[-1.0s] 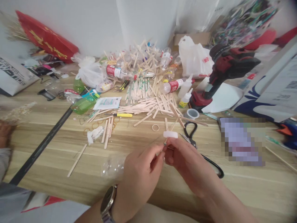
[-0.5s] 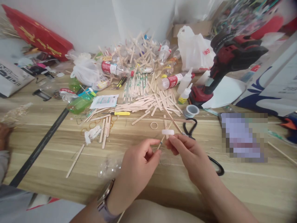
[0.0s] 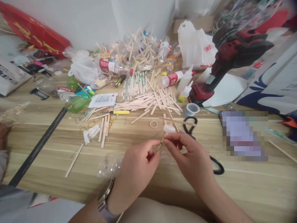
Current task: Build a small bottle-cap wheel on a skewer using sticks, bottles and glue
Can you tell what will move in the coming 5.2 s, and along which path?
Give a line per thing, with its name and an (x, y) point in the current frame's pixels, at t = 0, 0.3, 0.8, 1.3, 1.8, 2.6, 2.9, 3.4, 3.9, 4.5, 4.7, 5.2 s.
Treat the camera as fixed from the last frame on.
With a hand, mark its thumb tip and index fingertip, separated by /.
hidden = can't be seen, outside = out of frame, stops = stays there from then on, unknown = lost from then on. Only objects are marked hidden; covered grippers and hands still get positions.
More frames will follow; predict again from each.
left hand: (156, 151)/(162, 143) (156, 151)/(162, 144) (158, 152)/(163, 145) (161, 153)/(164, 148) (163, 152)/(165, 147) (166, 149)/(165, 147) (165, 147)/(164, 144) (166, 153)/(166, 148) (166, 153)/(167, 149) (167, 152)/(166, 148) (168, 149)/(167, 147) (166, 148)/(165, 144)
right hand: (167, 140)/(164, 142) (167, 141)/(165, 143) (167, 141)/(167, 145) (167, 141)/(166, 146) (167, 142)/(166, 147) (167, 140)/(167, 146) (168, 139)/(166, 143) (169, 142)/(170, 144) (168, 143)/(169, 146) (168, 142)/(169, 146) (169, 142)/(170, 146) (176, 141)/(169, 141)

